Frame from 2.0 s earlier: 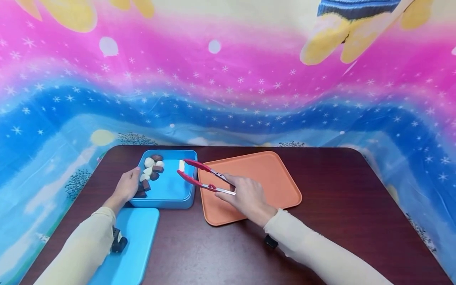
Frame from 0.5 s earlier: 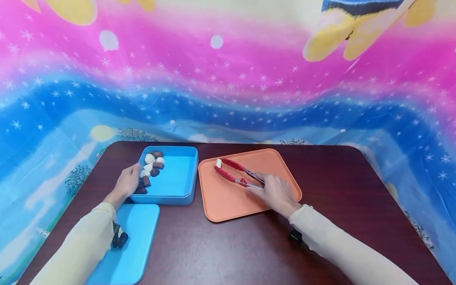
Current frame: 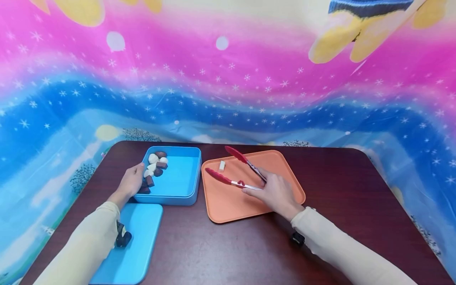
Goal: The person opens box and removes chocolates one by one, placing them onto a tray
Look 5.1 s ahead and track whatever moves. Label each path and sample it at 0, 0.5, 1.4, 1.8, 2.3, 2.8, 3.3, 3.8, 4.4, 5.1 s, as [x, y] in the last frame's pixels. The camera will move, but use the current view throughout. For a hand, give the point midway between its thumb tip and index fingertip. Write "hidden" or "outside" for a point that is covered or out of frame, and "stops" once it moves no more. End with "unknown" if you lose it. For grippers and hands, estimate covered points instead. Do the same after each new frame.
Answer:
red-tipped metal tongs: [242, 173] [215, 175] [192, 171] [189, 169] [186, 169] [183, 168] stops
right hand: [250, 179] [225, 183] [202, 178] [198, 173] [194, 173] stops

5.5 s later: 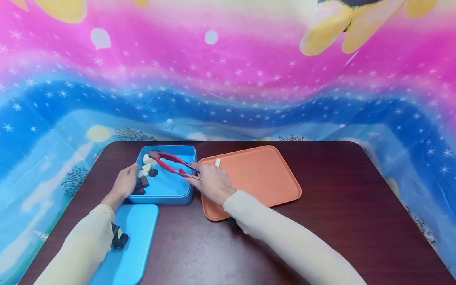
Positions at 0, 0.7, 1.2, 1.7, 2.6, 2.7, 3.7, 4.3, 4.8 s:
red-tipped metal tongs: [180, 166] [194, 167] [205, 170] [223, 173] [253, 175] [255, 175] [256, 175] [260, 171] [257, 170]
brown rectangular chocolate: [154, 155] [163, 153] [174, 156] [191, 158] [225, 159] [226, 158] [230, 161] stops
right hand: [190, 173] [205, 174] [217, 177] [235, 180] [265, 184] [267, 184] [265, 184] [269, 179] [265, 178]

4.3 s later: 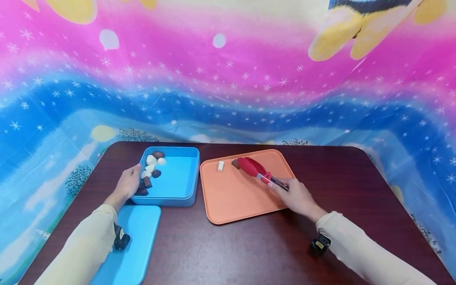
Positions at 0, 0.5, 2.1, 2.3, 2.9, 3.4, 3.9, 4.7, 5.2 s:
red-tipped metal tongs: [264, 175] [261, 173] [192, 176] [188, 178] [178, 178] [169, 185] [170, 184] [168, 187] [174, 183]
brown rectangular chocolate: [147, 182] [147, 182] [147, 182] [147, 182] [147, 182] [147, 182] [147, 182] [148, 182] [153, 175]
right hand: [273, 183] [269, 182] [204, 182] [197, 185] [188, 184] [179, 191] [180, 192] [184, 197] [186, 193]

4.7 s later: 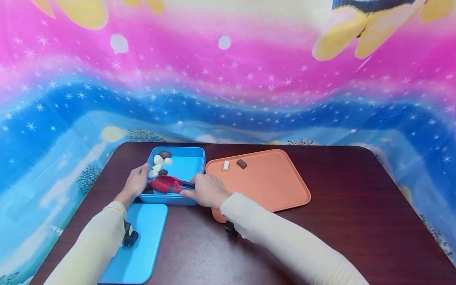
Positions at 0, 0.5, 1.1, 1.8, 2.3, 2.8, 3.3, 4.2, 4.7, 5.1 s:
red-tipped metal tongs: [175, 186] [180, 182] [189, 180] [215, 181] [245, 186] [256, 198] [253, 190] [217, 177] [203, 178] [195, 179]
brown rectangular chocolate: [155, 181] [160, 174] [166, 169] [191, 167] [221, 172] [233, 185] stops
right hand: [190, 196] [192, 192] [200, 187] [228, 190] [256, 196] [267, 205] [263, 197] [225, 183] [211, 184] [204, 185]

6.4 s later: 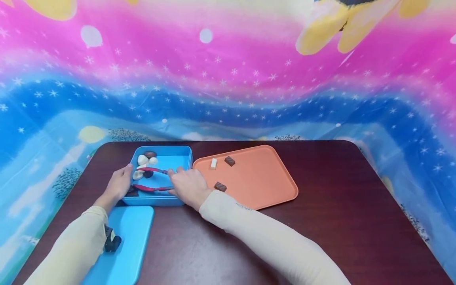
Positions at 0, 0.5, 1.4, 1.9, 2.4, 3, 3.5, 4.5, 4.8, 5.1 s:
red-tipped metal tongs: [157, 180] [156, 182] [157, 180] [159, 181] [161, 182] [167, 180] [176, 182] [206, 190] [224, 190] [238, 189]
white heart-shaped chocolate: [138, 175] [138, 175] [145, 177] [146, 180] [146, 180] [147, 176] [153, 176] [180, 181] [196, 179] [213, 177]
right hand: [169, 183] [166, 186] [168, 185] [172, 190] [172, 190] [177, 186] [187, 190] [218, 196] [233, 198] [250, 199]

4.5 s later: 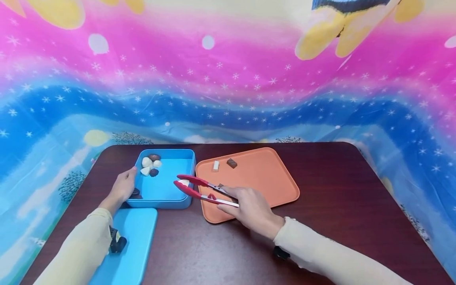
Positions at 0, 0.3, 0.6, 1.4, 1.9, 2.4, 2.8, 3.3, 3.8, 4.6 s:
red-tipped metal tongs: [209, 191] [226, 191] [240, 190] [263, 184] [268, 180] [267, 176] [269, 175] [269, 171] [251, 172] [222, 178]
white heart-shaped chocolate: [183, 183] [199, 181] [216, 178] [240, 172] [247, 169] [248, 165] stops
right hand: [221, 197] [236, 199] [252, 200] [275, 193] [279, 189] [279, 185] [280, 183] [280, 176] [260, 179] [231, 184]

